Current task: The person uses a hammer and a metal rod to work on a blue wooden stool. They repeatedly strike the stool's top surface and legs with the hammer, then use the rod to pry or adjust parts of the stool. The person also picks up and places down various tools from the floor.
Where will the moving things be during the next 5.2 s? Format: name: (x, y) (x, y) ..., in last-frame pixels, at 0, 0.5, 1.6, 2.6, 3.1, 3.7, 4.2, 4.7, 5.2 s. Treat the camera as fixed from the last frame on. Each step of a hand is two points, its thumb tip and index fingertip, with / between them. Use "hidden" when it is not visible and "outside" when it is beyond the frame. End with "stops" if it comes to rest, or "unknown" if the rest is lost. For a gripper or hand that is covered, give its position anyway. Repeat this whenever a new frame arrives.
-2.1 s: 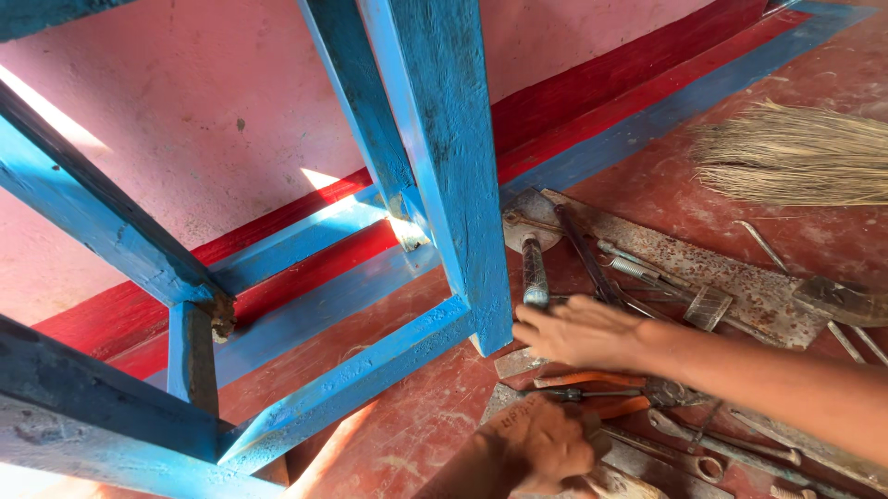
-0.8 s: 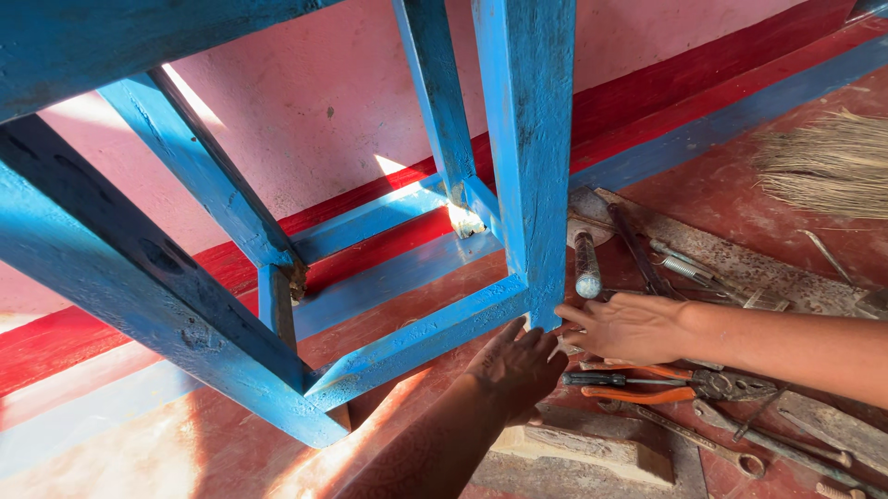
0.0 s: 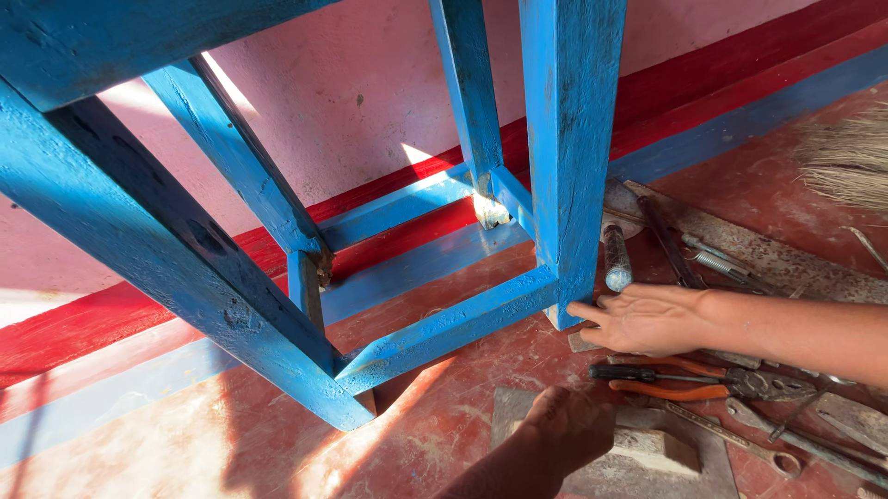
left hand: (577, 431)/(587, 411) (616, 403)/(609, 363) (609, 232)/(611, 179) (470, 110)/outside (435, 3)/outside outside outside outside outside
right hand: (626, 333)/(607, 324) (628, 349)/(601, 334) (670, 221)/(718, 179) (669, 49)/(789, 18) (533, 2)/outside (482, 23)/outside outside outside outside

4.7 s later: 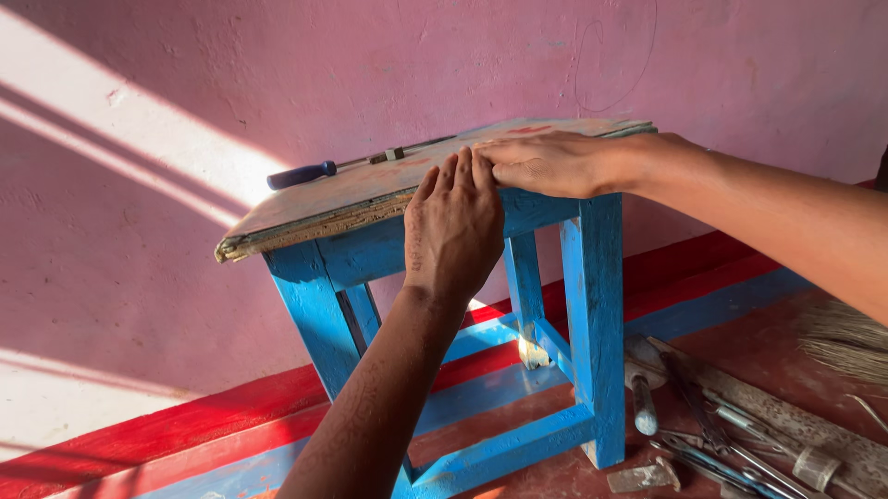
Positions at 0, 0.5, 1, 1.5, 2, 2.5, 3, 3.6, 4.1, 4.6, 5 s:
long screwdriver with a dark blue handle: (347, 164) (347, 164) (347, 164) (347, 164) (347, 164) (347, 164) (378, 160) (381, 158) stops
small dark metal hammer-head piece: (387, 155) (387, 155) (387, 155) (387, 155) (387, 155) (387, 155) (416, 150) (431, 146) (433, 141) (468, 142) (468, 142)
left hand: (482, 190)/(474, 154) (431, 147)/(374, 126) (421, 157)/(370, 134) (406, 151)/(346, 133) (394, 170)/(346, 145) (376, 172)/(356, 153) (357, 172)/(373, 160) (353, 166)/(370, 157) (370, 173)/(362, 167) (361, 169)/(336, 152) (372, 158)/(324, 166)
right hand: (485, 167)/(472, 153) (447, 152)/(453, 138) (423, 155)/(440, 121) (426, 156)/(453, 103) (411, 176)/(429, 118) (422, 168)/(433, 147) (417, 166)/(426, 132) (419, 165)/(413, 156) (422, 162)/(416, 154) (458, 111)/(508, 80) (479, 106)/(514, 119)

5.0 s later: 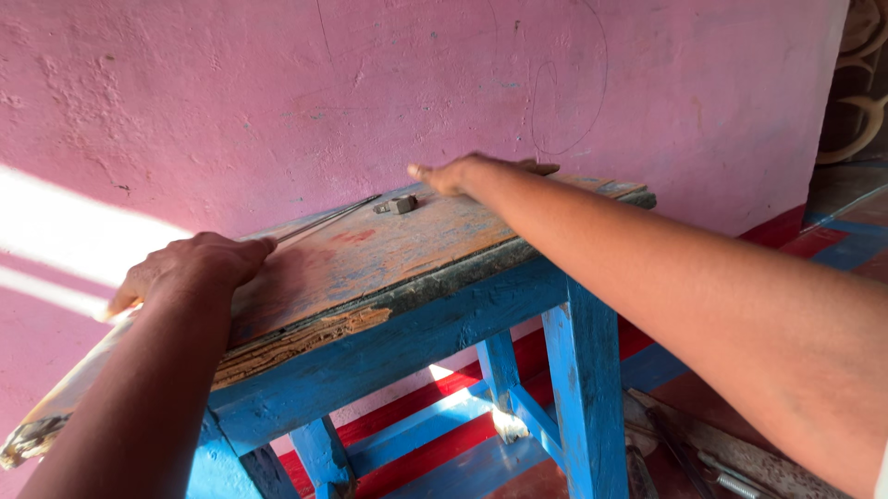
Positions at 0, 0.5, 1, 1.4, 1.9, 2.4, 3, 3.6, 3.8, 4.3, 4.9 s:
long screwdriver with a dark blue handle: (289, 236) (289, 236) (292, 216) (298, 218) (301, 215) (302, 222) (310, 242) (313, 242) (310, 241) (289, 209) (313, 233)
small dark metal hammer-head piece: (398, 205) (404, 205) (409, 206) (415, 206) (394, 197) (393, 202) (398, 205) (396, 207) (396, 206) (378, 210) (399, 222)
left hand: (277, 242)/(216, 255) (277, 252)/(245, 244) (276, 218)/(241, 234) (267, 207)/(277, 241) (265, 212)/(283, 238) (288, 228)/(278, 241) (283, 244)/(290, 236) (291, 250)/(284, 236) (286, 247)/(275, 232) (273, 247)/(250, 213) (282, 222)/(283, 212)
right hand: (407, 166)/(450, 174) (363, 213)/(382, 191) (387, 224)/(406, 202) (397, 210)/(415, 203) (377, 197)/(383, 197) (378, 202)/(379, 203) (388, 212)/(379, 210) (390, 211)/(382, 211) (392, 210)/(381, 210) (400, 204)/(371, 211) (408, 226)/(377, 225)

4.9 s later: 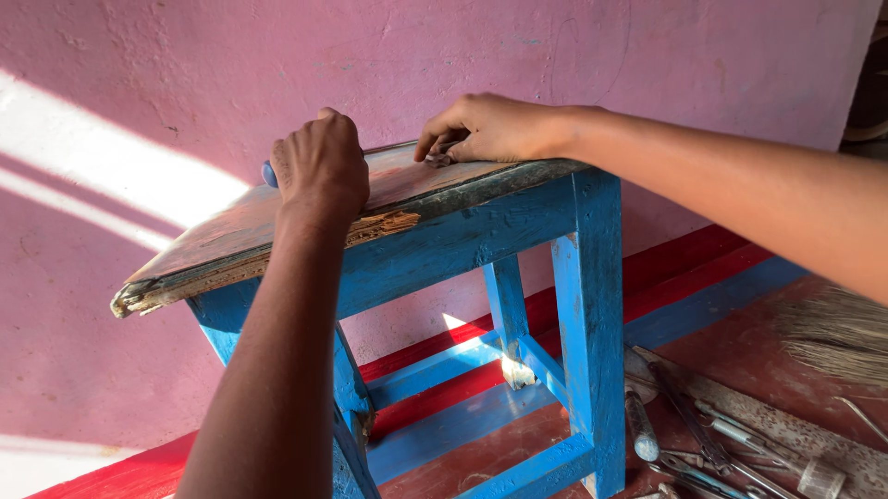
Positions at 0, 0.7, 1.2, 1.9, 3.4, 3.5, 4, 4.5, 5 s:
long screwdriver with a dark blue handle: (372, 150) (420, 143) (424, 141) (409, 145) (355, 140) (355, 141) (366, 148) stops
small dark metal hammer-head piece: (438, 158) (459, 151) hidden hidden (461, 144) (464, 140) (483, 123) (481, 116) (488, 125)
left hand: (333, 154)/(334, 145) (392, 153)/(388, 147) (396, 151)/(393, 147) (381, 156)/(379, 152) (309, 153)/(316, 160) (311, 149)/(315, 149) (327, 145)/(324, 158) (335, 159)/(334, 164) (331, 152)/(315, 123)
right hand: (447, 161)/(419, 160) (455, 158)/(424, 124) (441, 168)/(429, 141) (447, 164)/(440, 144) (476, 155)/(459, 150) (473, 153)/(461, 150) (482, 140)/(470, 140) (477, 136)/(474, 143) (465, 132)/(481, 140)

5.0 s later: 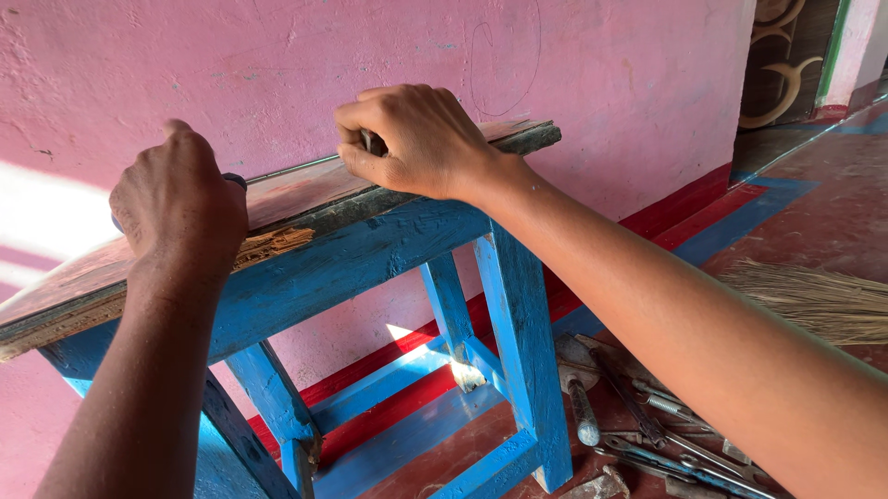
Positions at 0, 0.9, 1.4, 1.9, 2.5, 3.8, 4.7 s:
long screwdriver with a dark blue handle: (261, 177) (326, 158) (326, 159) (329, 155) (322, 155) (565, 283) (672, 403)
small dark metal hammer-head piece: (373, 143) (392, 137) (394, 144) (394, 139) hidden hidden hidden
left hand: (218, 184)/(196, 155) (282, 167)/(294, 150) (265, 164)/(288, 151) (289, 167)/(298, 141) (315, 190)/(288, 151) (511, 293)/(514, 284) (679, 435)/(643, 429)
right hand: (351, 153)/(369, 159) (372, 149)/(374, 104) (366, 178)/(375, 150) (371, 153)/(392, 137) (407, 123)/(383, 106) (598, 284)/(581, 265) (686, 400)/(672, 374)

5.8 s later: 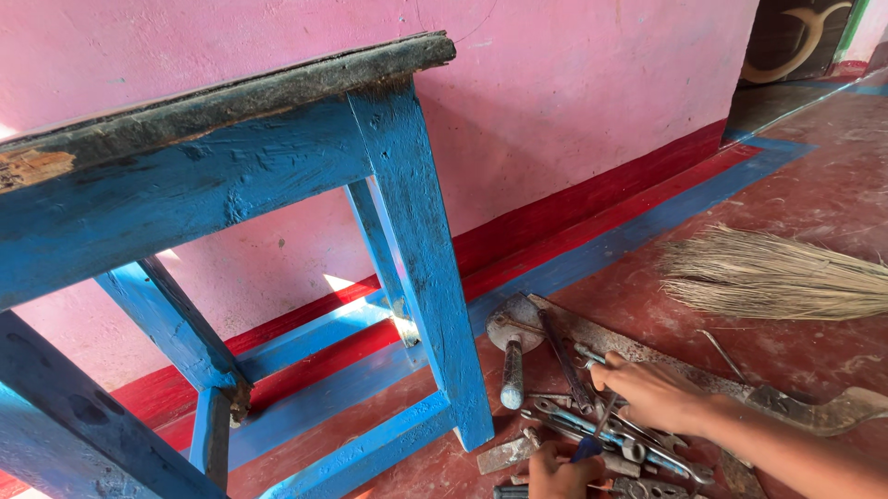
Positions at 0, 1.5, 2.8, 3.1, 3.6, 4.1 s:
long screwdriver with a dark blue handle: (602, 423) (597, 448) (576, 460) (576, 460) (576, 460) hidden
left hand: (597, 461)/(582, 453) (563, 478)/(542, 444) outside (579, 498)/(574, 492) (607, 498)/(604, 475) (642, 393)/(628, 357)
right hand: (632, 414)/(611, 387) (610, 423)/(596, 412) (616, 492)/(615, 474) (636, 485)/(635, 471) (647, 431)/(642, 437) (661, 338)/(664, 344)

